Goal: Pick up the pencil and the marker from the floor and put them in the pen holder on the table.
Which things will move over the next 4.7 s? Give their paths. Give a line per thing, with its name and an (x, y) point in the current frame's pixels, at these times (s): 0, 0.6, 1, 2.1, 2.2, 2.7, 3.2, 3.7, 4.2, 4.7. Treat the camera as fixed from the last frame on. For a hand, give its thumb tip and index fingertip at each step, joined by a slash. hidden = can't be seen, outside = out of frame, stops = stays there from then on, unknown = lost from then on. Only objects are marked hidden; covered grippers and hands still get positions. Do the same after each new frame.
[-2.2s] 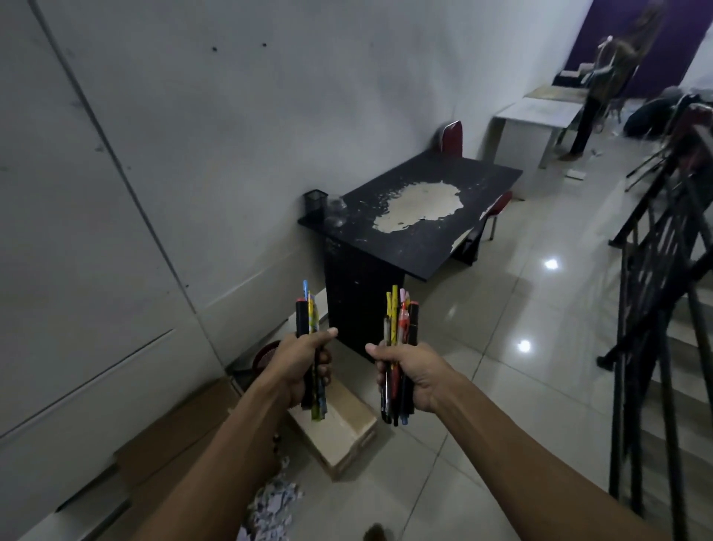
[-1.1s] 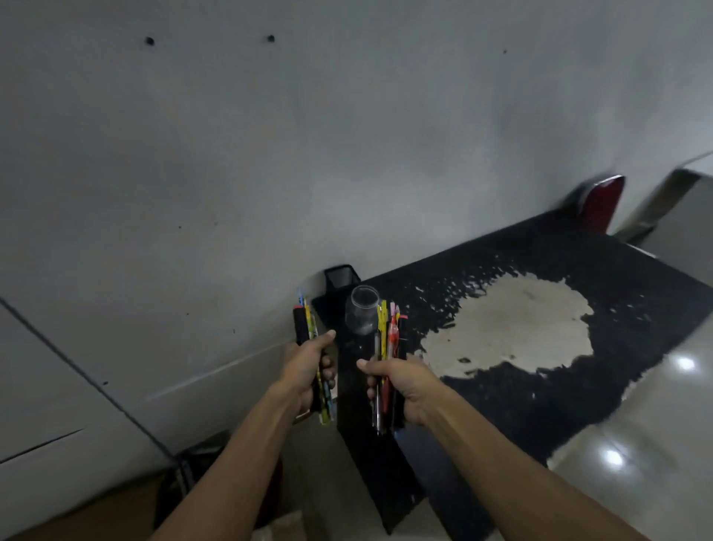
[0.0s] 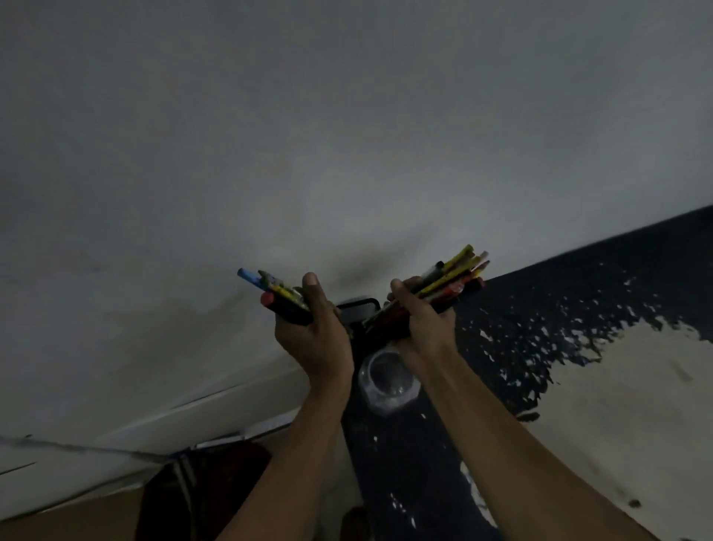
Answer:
bundle of markers and pens with a blue pen: (292, 303) (319, 301) (328, 305) (348, 309) (347, 308) (347, 305) (347, 307) stops
bundle of yellow pencils and red markers: (429, 294) (411, 289) (399, 285) (391, 292) (393, 293) (391, 294) (389, 303) (376, 304) stops
left hand: (306, 281)/(319, 296) (335, 282)/(334, 285) (345, 288)/(345, 296) (329, 291)/(347, 288) (327, 290)/(345, 284) (328, 297)/(347, 300) (325, 296)/(343, 299) (350, 343)/(342, 304) (364, 347)/(351, 315) (334, 382)/(284, 326)
right hand: (389, 287)/(400, 282) (377, 283)/(378, 286) (369, 283)/(369, 293) (403, 267)/(381, 267) (404, 272)/(381, 270) (389, 283)/(376, 279) (414, 278)/(393, 283) (392, 280)/(408, 256) (379, 293)/(382, 268) (389, 343)/(415, 300)

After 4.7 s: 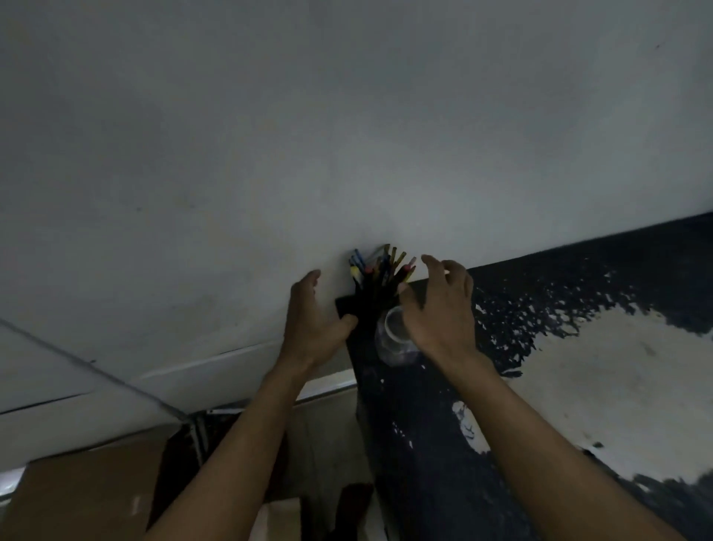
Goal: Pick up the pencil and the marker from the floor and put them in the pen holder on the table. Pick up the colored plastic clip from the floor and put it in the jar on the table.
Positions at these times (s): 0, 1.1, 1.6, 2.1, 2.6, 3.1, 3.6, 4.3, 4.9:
left hand: (357, 315)/(318, 271) outside unknown
right hand: (404, 283)/(425, 254) outside unknown

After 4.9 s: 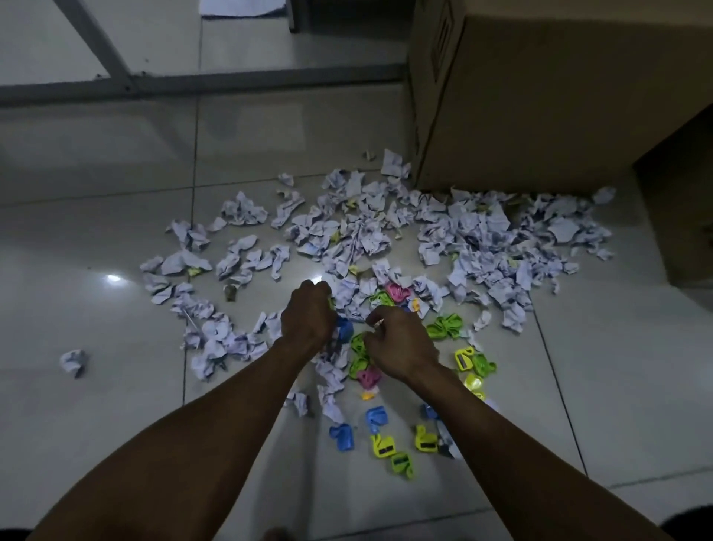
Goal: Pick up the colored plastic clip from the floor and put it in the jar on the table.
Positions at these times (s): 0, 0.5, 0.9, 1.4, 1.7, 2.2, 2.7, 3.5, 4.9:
green plastic clip: (331, 302) (278, 286) (270, 309) (317, 309) (318, 317) (320, 318) (319, 319) (306, 323) (326, 333)
blue plastic clip: (343, 329) (344, 329) (342, 338) (313, 349) (319, 351) (331, 348) (327, 348) (319, 349) (336, 366)
pink plastic clip: (397, 292) (397, 292) (397, 292) (397, 292) (397, 292) (395, 288) (386, 286) (314, 339) (336, 349)
green plastic clip: (384, 299) (384, 299) (384, 299) (384, 299) (384, 299) (384, 299) (384, 299) (375, 303) (320, 353)
left hand: (330, 312)/(326, 298) (272, 277)/(292, 280) (262, 297)/(280, 298) (314, 293)/(336, 298) (316, 304)/(329, 308) (319, 303)/(335, 306) (315, 303)/(333, 306) (305, 311)/(319, 304) (320, 323)/(347, 306)
right hand: (368, 334)/(367, 321) (350, 336)/(351, 319) (353, 338)/(357, 322) (320, 339)/(323, 309) (370, 309)/(371, 305) (389, 296)/(395, 294) (381, 293)/(384, 285) (375, 319)/(367, 291) (409, 321)/(406, 296)

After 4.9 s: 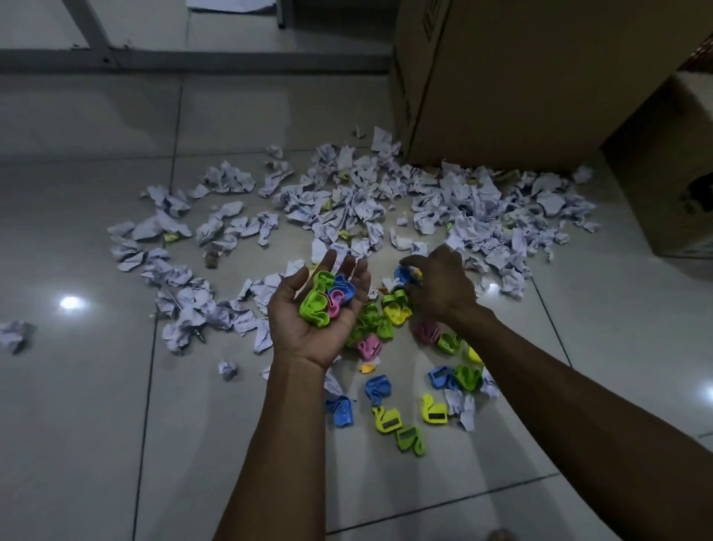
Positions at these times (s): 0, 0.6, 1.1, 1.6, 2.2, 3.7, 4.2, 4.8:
green plastic clip: (323, 281) (339, 280) (344, 280) (333, 278) hidden hidden hidden hidden
blue plastic clip: (343, 288) (359, 292) (370, 292) (360, 291) (366, 290) (357, 281) (371, 280) (392, 293)
pink plastic clip: (334, 301) (351, 306) (362, 308) (353, 302) (358, 302) (351, 296) (364, 295) (385, 306)
green plastic clip: (315, 309) (332, 309) (342, 311) (333, 305) (341, 306) (332, 300) (347, 298) (369, 308)
blue plastic clip: (403, 274) (401, 270) (359, 280) (347, 277) (351, 278) (342, 271) (356, 269) (379, 281)
pink plastic clip: (428, 331) (428, 331) (428, 331) (428, 331) (426, 331) (361, 262) (374, 261) (398, 275)
blue plastic clip: (442, 377) (442, 377) (442, 377) (442, 377) (442, 377) (442, 377) (442, 377) (442, 341)
left hand: (318, 267)/(346, 253) (334, 268)/(363, 256) (345, 265)/(374, 255) (339, 266)/(362, 252) (352, 268)/(365, 255) (350, 257)/(365, 243) (366, 259)/(377, 245) (382, 269)/(399, 259)
right hand: (407, 283)/(403, 260) (400, 274)/(411, 266) (358, 268)/(358, 253) (433, 311)/(433, 294) (422, 340)/(434, 326) (439, 318)/(436, 312) (447, 401)/(443, 359) (445, 360)/(454, 343)

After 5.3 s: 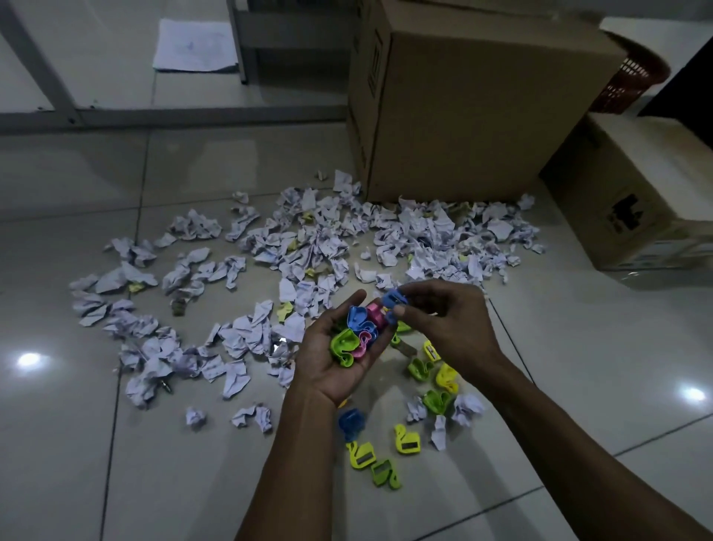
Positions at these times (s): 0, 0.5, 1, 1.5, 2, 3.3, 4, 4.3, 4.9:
blue plastic clip: (367, 329) (368, 325) (370, 320) (396, 323) (401, 342) (381, 363) (382, 361) (379, 362) (373, 360)
pink plastic clip: (361, 345) (363, 348) (369, 340) (392, 343) (400, 364) (380, 382) (382, 382) (379, 383) (372, 382)
green plastic clip: (344, 347) (347, 346) (352, 339) (377, 339) (383, 361) (364, 380) (366, 381) (363, 382) (357, 380)
pink plastic clip: (375, 313) (380, 312) (394, 308) (409, 305) (415, 325) (389, 344) (391, 343) (386, 344) (381, 340)
blue plastic clip: (393, 299) (355, 317) (360, 309) (387, 309) (392, 331) (371, 351) (372, 349) (368, 351) (362, 349)
yellow plastic clip: (448, 378) (448, 378) (448, 378) (448, 378) (448, 378) (463, 383) (462, 349) hidden hidden
left hand: (357, 305)/(372, 295) (350, 302)/(375, 299) (355, 292)/(381, 289) (384, 294)/(402, 298) (403, 324)/(399, 314) (369, 337)/(383, 328) (369, 335)/(382, 325) (367, 337)/(385, 328) (362, 335)/(379, 325)
right hand: (395, 311)/(397, 293) (354, 315)/(350, 298) (375, 293)/(373, 285) (447, 315)/(444, 313) (436, 388)/(437, 345) (448, 394)/(454, 371) (425, 353)/(443, 349) (401, 360)/(436, 318) (419, 361)/(436, 337)

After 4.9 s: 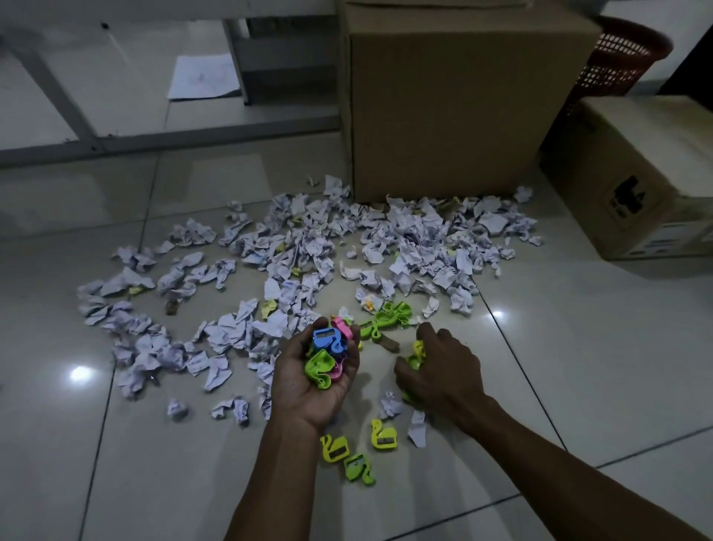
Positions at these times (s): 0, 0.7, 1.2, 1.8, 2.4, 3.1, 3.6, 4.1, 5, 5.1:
blue plastic clip: (336, 348) (342, 346) (340, 346) (333, 347) (326, 347) (321, 347) hidden hidden hidden hidden
pink plastic clip: (335, 370) (341, 367) (338, 368) (331, 369) (326, 371) (321, 369) (340, 275) (376, 29) hidden hidden
green plastic clip: (320, 368) (324, 366) (322, 366) (315, 367) (310, 368) (304, 367) (323, 273) (352, 21) hidden hidden
pink plastic clip: (343, 328) (348, 326) (345, 326) (338, 328) (332, 328) (327, 327) (350, 232) outside hidden hidden
blue plastic clip: (325, 338) (330, 335) (327, 336) (320, 336) (314, 337) (309, 336) (330, 240) outside hidden hidden
green plastic clip: hidden (474, 342) (467, 363) (457, 388) (439, 429) (448, 353) (454, 294) outside hidden hidden
yellow plastic clip: hidden (453, 344) (449, 358) (444, 376) (422, 418) (435, 337) (445, 275) outside hidden hidden
yellow plastic clip: (419, 349) (450, 331) (434, 378) (433, 362) (413, 405) hidden hidden hidden hidden hidden
green plastic clip: (413, 363) (451, 356) hidden hidden hidden hidden hidden hidden hidden hidden
green plastic clip: (407, 396) (407, 396) (413, 393) (435, 341) (412, 392) (425, 320) (437, 262) outside hidden hidden
yellow plastic clip: (383, 436) (383, 436) (383, 436) (383, 436) (383, 436) (384, 423) (421, 243) outside hidden hidden
left hand: (323, 323)/(345, 315) (328, 318)/(346, 311) (324, 320)/(343, 311) (319, 321)/(338, 313) (311, 321)/(329, 310) (304, 319)/(323, 310) (326, 227)/(343, 219) outside unknown
right hand: (397, 354)/(418, 331) (462, 308)/(448, 320) (412, 405)/(412, 378) (439, 337)/(421, 351) (402, 401)/(399, 404) (378, 424)/(388, 410) (418, 243)/(413, 253) outside unknown

